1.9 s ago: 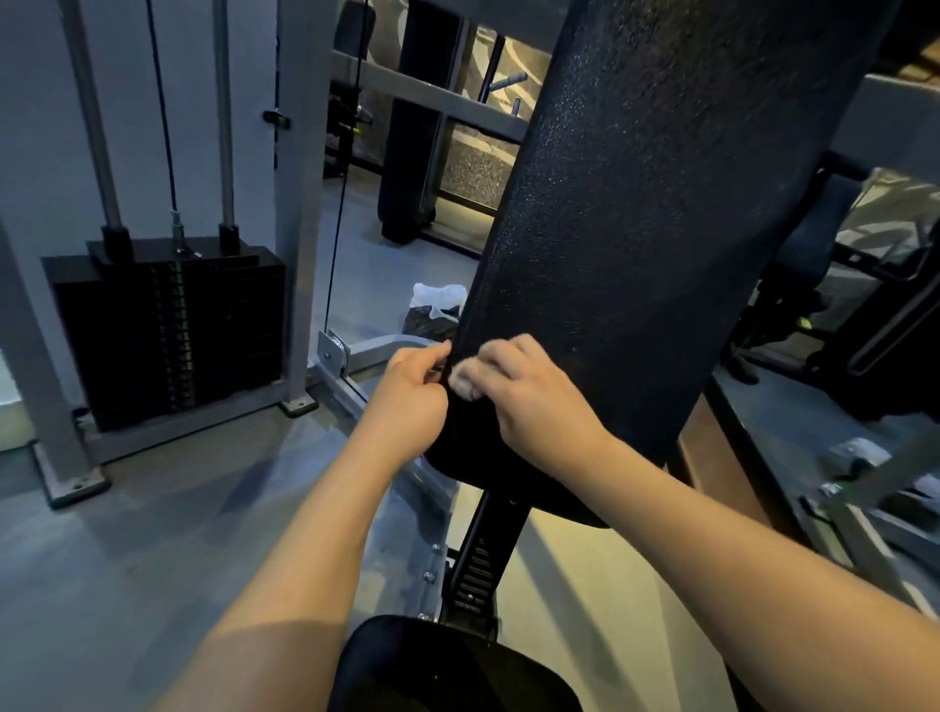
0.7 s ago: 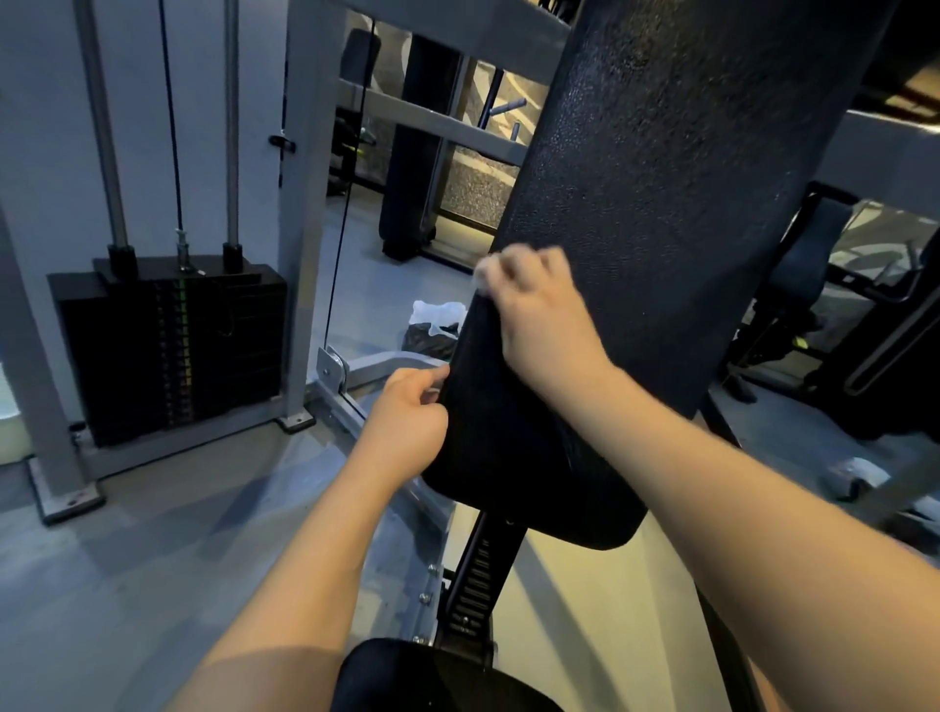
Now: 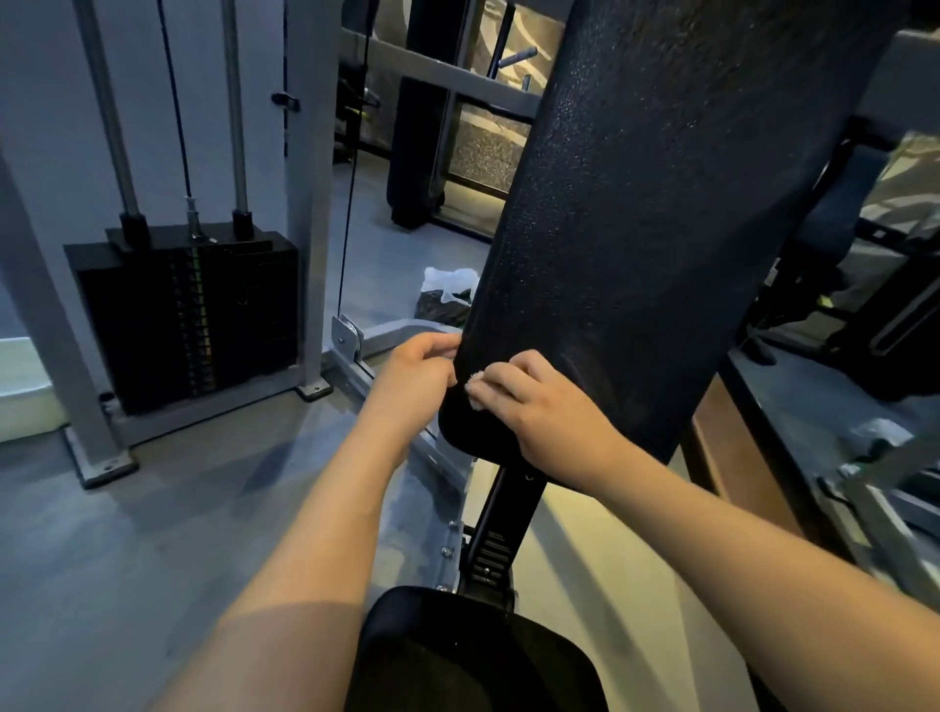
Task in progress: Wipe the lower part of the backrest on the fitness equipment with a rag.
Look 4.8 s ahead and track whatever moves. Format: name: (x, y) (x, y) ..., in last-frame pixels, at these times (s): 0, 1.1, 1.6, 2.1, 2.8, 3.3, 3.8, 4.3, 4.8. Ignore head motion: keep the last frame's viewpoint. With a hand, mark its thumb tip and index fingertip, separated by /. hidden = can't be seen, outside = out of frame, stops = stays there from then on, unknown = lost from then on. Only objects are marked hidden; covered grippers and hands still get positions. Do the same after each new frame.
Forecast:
small grey rag: (476, 392) (460, 468) (504, 409) (542, 384) (557, 427) (620, 406) (639, 398) (562, 460) (562, 490)
left hand: (443, 384)/(473, 346) (435, 395)/(473, 361) (483, 379)/(471, 333) (481, 386)/(470, 333) (522, 404)/(478, 320) (511, 405)/(479, 322) (509, 413)/(481, 326) (489, 419)/(480, 333) (496, 422)/(483, 336)
right hand: (506, 407)/(474, 390) (494, 484)/(463, 460) (540, 439)/(510, 406) (573, 416)/(547, 382) (594, 444)/(566, 415) (635, 442)/(636, 400) (659, 436)/(655, 394) (580, 491)/(565, 458) (575, 518)/(575, 480)

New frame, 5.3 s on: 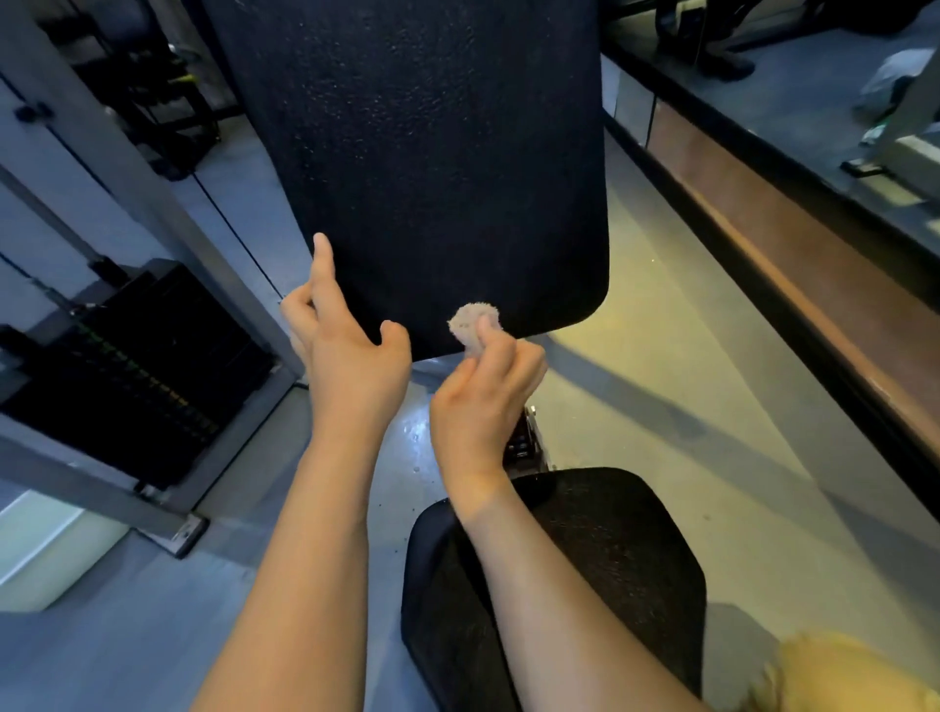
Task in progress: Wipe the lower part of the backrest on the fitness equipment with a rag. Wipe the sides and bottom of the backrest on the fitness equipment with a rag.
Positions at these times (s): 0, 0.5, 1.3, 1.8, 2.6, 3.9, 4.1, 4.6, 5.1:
small grey rag: (473, 326) (423, 310) (534, 251) (535, 233) (421, 336) (269, 155) (339, 346) (321, 307) (364, 307)
left hand: (386, 323)/(313, 236) (376, 327)/(314, 242) (322, 339)/(305, 249) (328, 346)/(307, 254) (330, 345)/(311, 261) (290, 356)/(298, 303) (275, 350)/(288, 319) (297, 292)/(287, 281) (333, 290)/(360, 292)
right hand: (480, 363)/(485, 328) (444, 343)/(438, 310) (534, 286)/(543, 244) (543, 275)/(550, 224) (459, 359)/(427, 331) (322, 157)/(277, 141) (377, 351)/(339, 339) (323, 295)/(314, 281) (342, 206)/(322, 198)

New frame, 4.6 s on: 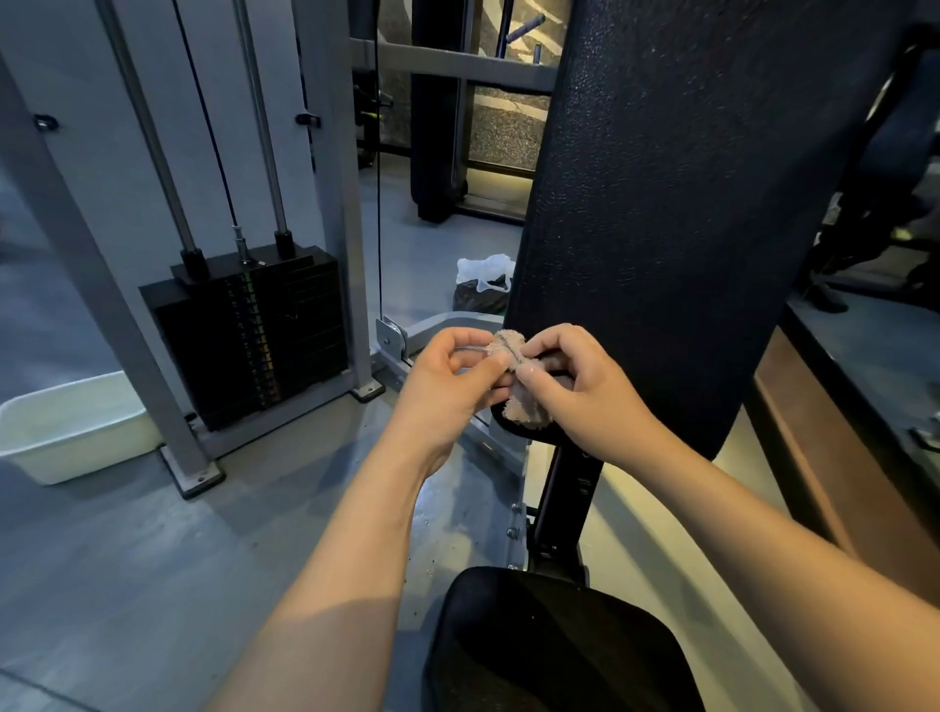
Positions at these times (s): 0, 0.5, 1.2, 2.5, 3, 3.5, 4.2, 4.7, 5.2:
small grey rag: (514, 376) (548, 392) (521, 396) (510, 325) (564, 35) outside outside outside outside
left hand: (503, 358)/(494, 345) (539, 372)/(549, 379) (501, 343)/(536, 405) (502, 305)/(503, 327) (578, 41)/(555, 31) outside (576, 40)/outside outside outside
right hand: (522, 369)/(525, 358) (565, 315)/(558, 306) (548, 328)/(563, 361) (588, 274)/(580, 283) (649, 215)/(652, 184) stops

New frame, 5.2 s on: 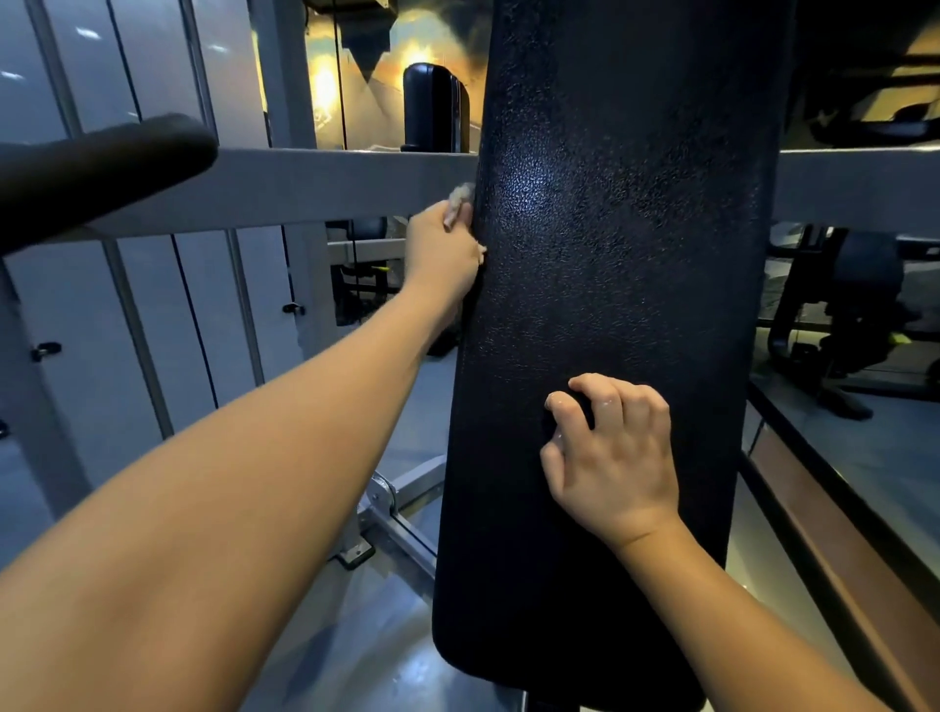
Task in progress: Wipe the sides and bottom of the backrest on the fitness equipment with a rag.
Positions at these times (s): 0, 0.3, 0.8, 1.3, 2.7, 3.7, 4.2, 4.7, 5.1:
small grey rag: (461, 208) (452, 313) (462, 237) (449, 356) (465, 289) (434, 517) (445, 562) (440, 552) (437, 495)
left hand: (466, 222)/(477, 237) (462, 317)/(465, 349) (466, 225)/(478, 259) (453, 346)/(461, 390) (464, 292)/(474, 329) (442, 492)/(452, 539) (442, 573)/(461, 554) (443, 544)/(459, 571) (437, 484)/(458, 493)
right hand: (562, 427)/(562, 393) (563, 425)/(563, 394) (568, 455)/(566, 405) (567, 454)/(566, 404) (560, 480)/(571, 415) (559, 483)/(569, 423) (560, 486)/(570, 424) (544, 566)/(559, 500) (546, 567)/(560, 502)

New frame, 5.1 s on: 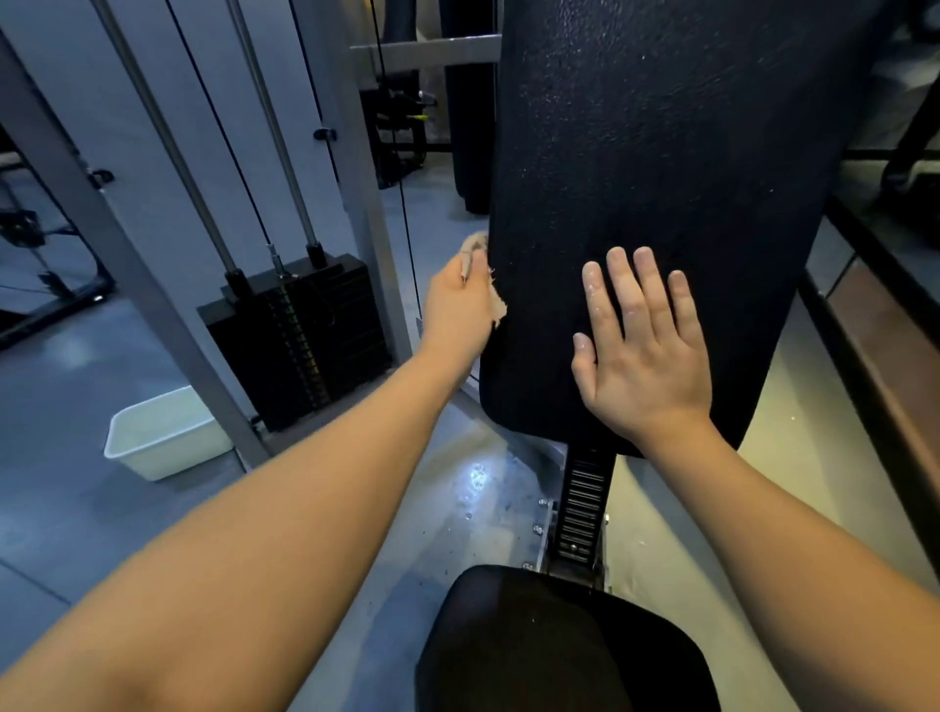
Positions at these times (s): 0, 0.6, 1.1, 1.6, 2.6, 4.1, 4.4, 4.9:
small grey rag: (480, 269) (475, 386) (516, 444) (556, 452) (623, 456) (722, 328) (661, 330) (657, 283)
left hand: (479, 254)/(501, 269) (474, 387)/(494, 404) (510, 431)/(520, 410) (556, 447)/(562, 423) (576, 434)/(586, 429) (504, 402)/(495, 321) (502, 410)/(495, 325) (487, 407)/(496, 326)
right hand: (589, 326)/(608, 258) (589, 332)/(604, 263) (619, 371)/(623, 301) (698, 449)/(686, 372) (634, 458)/(648, 444) (692, 355)/(696, 340) (642, 363)/(649, 340) (655, 332)/(656, 300)

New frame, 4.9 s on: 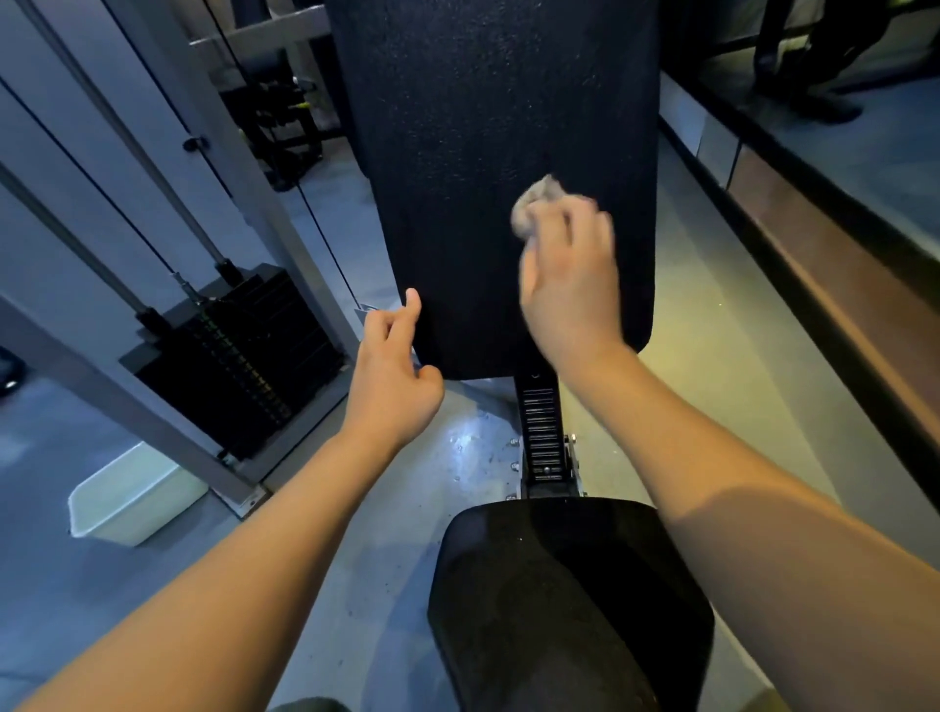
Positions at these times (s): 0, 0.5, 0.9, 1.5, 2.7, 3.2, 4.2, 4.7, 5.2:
small grey rag: (536, 204) (556, 158) (486, 322) (462, 291) (607, 224) (653, 287) (537, 398) (508, 326) (464, 265)
left hand: (422, 363)/(407, 286) (425, 352)/(411, 283) (415, 351)/(416, 269) (399, 351)/(412, 276) (487, 357)/(515, 286) (515, 365)/(514, 285) (461, 392)/(477, 332) (398, 396)/(414, 351) (361, 378)/(382, 337)
right hand: (547, 250)/(541, 221) (565, 195)/(564, 165) (507, 330)/(488, 324) (483, 307)/(460, 297) (629, 252)/(603, 239) (675, 321)/(653, 294) (547, 392)/(529, 388) (509, 336)/(508, 316) (478, 283)/(471, 267)

